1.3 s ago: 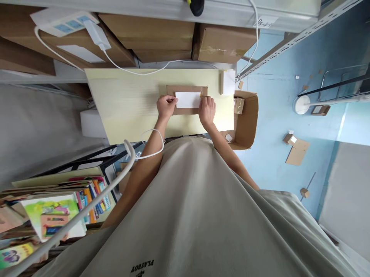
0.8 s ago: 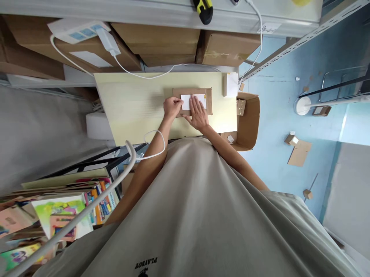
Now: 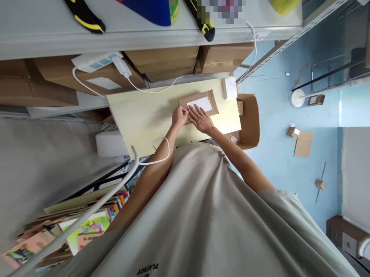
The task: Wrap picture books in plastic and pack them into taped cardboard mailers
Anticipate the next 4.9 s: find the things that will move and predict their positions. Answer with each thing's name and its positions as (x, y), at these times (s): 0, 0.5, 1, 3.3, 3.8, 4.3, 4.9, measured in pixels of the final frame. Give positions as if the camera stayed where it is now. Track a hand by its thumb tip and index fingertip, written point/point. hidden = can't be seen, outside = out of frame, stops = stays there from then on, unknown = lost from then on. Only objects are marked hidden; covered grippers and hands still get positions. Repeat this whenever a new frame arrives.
small taped cardboard mailer: (198, 106) (198, 108) (207, 128) (237, 117) (232, 124) (234, 119) (234, 119)
white shipping label: (199, 105) (198, 107) (210, 121) hidden hidden hidden hidden
left hand: (187, 111)/(186, 112) (189, 124)/(184, 119) (193, 124)/(191, 123) (236, 124)/(236, 120) (233, 126)/(233, 121) (240, 126)/(241, 127) (265, 117)/(258, 119)
right hand: (191, 119)/(188, 109) (212, 117)/(217, 110) (223, 128)/(222, 125) unknown

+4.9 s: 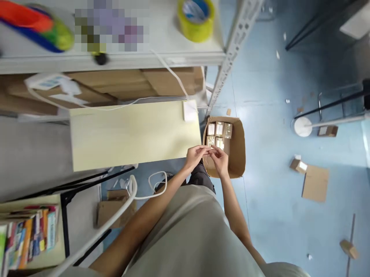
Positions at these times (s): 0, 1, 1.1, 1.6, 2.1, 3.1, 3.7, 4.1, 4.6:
small pink picture book: outside outside outside outside (7, 250) (40, 181) (80, 137) (87, 132) (82, 135)
left hand: (209, 148)/(208, 149) outside outside outside outside unknown
right hand: (207, 152)/(209, 148) outside outside outside (0, 256)/(8, 250) (8, 193)/(38, 186) (56, 144)/(82, 136) (61, 139)/(84, 138) (69, 138)/(90, 130)

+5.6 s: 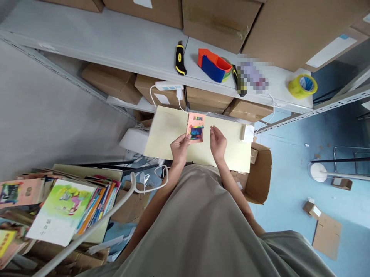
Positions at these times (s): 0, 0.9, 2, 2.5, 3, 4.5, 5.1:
small pink picture book: (196, 128) (191, 131) (195, 129) (195, 135) (195, 134) (203, 137) (169, 133)
left hand: (192, 134)/(191, 133) (186, 137)/(188, 137) (197, 143)/(195, 140) (186, 138)/(185, 136) (185, 138)/(181, 136) (206, 145)/(206, 135) (170, 142)/(172, 138)
right hand: (208, 129)/(206, 127) (198, 133)/(198, 128) (195, 135)/(193, 134) (200, 140)/(198, 137) (203, 140)/(201, 131) unknown

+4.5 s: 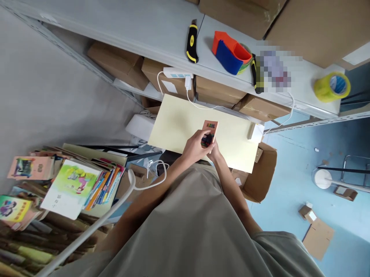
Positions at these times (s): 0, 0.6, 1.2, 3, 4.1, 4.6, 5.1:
small pink picture book: (209, 134) (174, 124) (172, 113) stops
translucent white wrapping sheet: hidden hidden (147, 116) (162, 129) (110, 110) (188, 116) (185, 135)
left hand: (211, 143)/(212, 133) (174, 135)/(177, 130) (157, 122)/(162, 121) (153, 134)/(153, 134) (128, 119)/(126, 117) (186, 138)/(189, 133) (199, 151)/(201, 142)

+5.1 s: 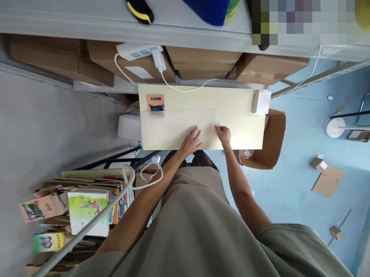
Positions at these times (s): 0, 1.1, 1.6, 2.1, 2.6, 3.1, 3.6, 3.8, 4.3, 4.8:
translucent white wrapping sheet: (179, 129) (189, 130) (185, 130) (186, 132) (184, 132) (194, 129) (193, 128) (189, 130) stops
left hand: (200, 142)/(200, 130) (183, 140)/(182, 128) (155, 120)/(154, 114) (156, 112)/(155, 109) (164, 131)/(161, 128) (163, 128)/(164, 129) (172, 129)/(174, 130) (172, 131)/(176, 130) stops
right hand: (215, 126)/(215, 129) (234, 129)/(234, 129) (163, 127)/(158, 118) (164, 132)/(163, 124) (216, 129)/(222, 128) (230, 120)/(232, 127) (231, 122)/(233, 127) (227, 123)/(229, 130) (226, 128)/(229, 130) (189, 133)/(191, 128)

